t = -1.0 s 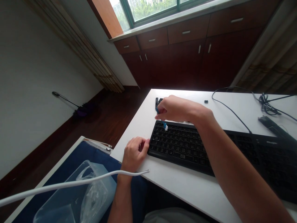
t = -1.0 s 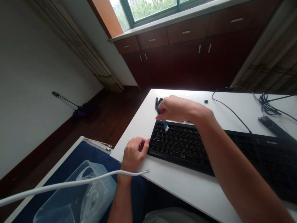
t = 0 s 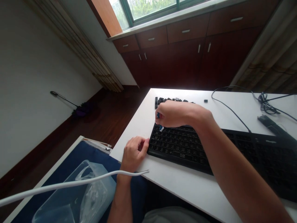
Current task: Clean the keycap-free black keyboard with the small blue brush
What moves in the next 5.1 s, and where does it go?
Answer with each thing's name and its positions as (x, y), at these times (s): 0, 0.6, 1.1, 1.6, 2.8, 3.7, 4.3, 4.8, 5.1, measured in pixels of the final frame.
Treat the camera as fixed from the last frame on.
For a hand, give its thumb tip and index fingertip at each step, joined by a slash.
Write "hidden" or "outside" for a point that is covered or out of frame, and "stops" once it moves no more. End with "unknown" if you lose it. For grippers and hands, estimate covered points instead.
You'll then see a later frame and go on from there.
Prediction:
small blue brush: (160, 122) (163, 122) (166, 122) (153, 119) (156, 124) (159, 127) (156, 125) (166, 129) (167, 130)
right hand: (162, 121)/(164, 122) (165, 124)/(164, 125) (169, 124)/(168, 124) (159, 124)/(156, 126) (156, 127)/(156, 129) (159, 128)/(160, 131) (158, 127)/(160, 129) (166, 131)/(169, 132) (167, 130)/(169, 132)

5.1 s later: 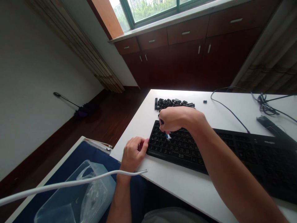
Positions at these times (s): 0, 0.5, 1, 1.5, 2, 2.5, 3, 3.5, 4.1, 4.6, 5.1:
small blue brush: (165, 130) (155, 126) (166, 130) (167, 129) (164, 129) (159, 121) (153, 126) (163, 128) (144, 121) (156, 123) (167, 125)
right hand: (165, 130)/(167, 133) (155, 127)/(159, 130) (166, 131)/(167, 133) (172, 130)/(171, 131) (170, 131)/(170, 133) (165, 126)/(165, 128) (157, 126)/(157, 129) (163, 129)/(164, 129) (148, 124)/(153, 126) unknown

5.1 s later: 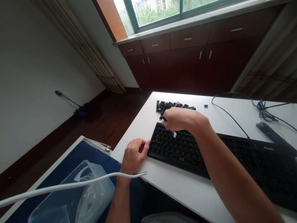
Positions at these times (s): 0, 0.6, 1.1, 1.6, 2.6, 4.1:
small blue brush: (169, 127) (156, 133) (143, 139) (143, 144) (160, 167) (167, 134)
left hand: (148, 142)/(146, 148) (147, 143)/(145, 148) (145, 145)/(145, 151) (145, 146)/(145, 151) (158, 164)/(160, 161) (166, 139)/(168, 139)

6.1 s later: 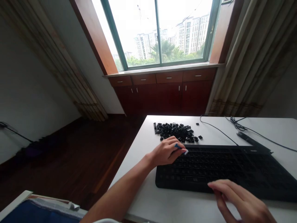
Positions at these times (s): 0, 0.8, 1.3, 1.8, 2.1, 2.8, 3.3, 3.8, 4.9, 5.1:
small blue brush: (181, 148) (184, 155) (190, 159) (190, 158) (187, 156) (190, 157) (189, 159) (190, 158) (186, 152) (187, 151)
left hand: (184, 152)/(185, 152) (190, 159)/(189, 160) (195, 164)/(194, 163) (192, 162)/(189, 165) (190, 159)/(193, 161) (193, 163)/(191, 163) (191, 163)/(190, 165) (194, 164)/(194, 164) (190, 156)/(187, 159) (190, 155)/(189, 157)
right hand: (217, 191)/(210, 181) (207, 151)/(202, 146) (205, 155)/(199, 150) stops

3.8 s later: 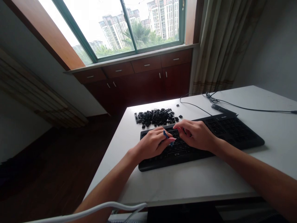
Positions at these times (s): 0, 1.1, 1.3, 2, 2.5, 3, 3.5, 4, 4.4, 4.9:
small blue brush: (168, 138) (165, 133) (165, 132) (165, 133) (166, 130) (167, 133) (166, 132) (161, 132) stops
left hand: (172, 141)/(173, 142) (168, 136)/(166, 139) (167, 134)/(168, 137) (169, 135)/(172, 136) (169, 134)/(170, 130) (170, 136)/(174, 132) (167, 135)/(174, 129) (164, 132)/(170, 129) stops

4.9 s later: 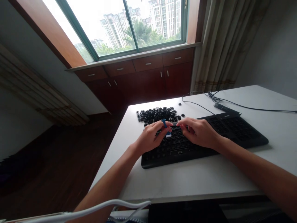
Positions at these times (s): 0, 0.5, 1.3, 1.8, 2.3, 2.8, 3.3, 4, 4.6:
small blue brush: (166, 128) (168, 129) (169, 130) (172, 131) (163, 128) (165, 128) (166, 129) stops
left hand: (168, 130)/(173, 125) (169, 132)/(174, 129) (171, 133)/(174, 131) (172, 137)/(173, 134) (166, 131)/(171, 126) (167, 132)/(171, 129) (167, 131)/(171, 128) (170, 134)/(174, 131) (168, 132)/(172, 128)

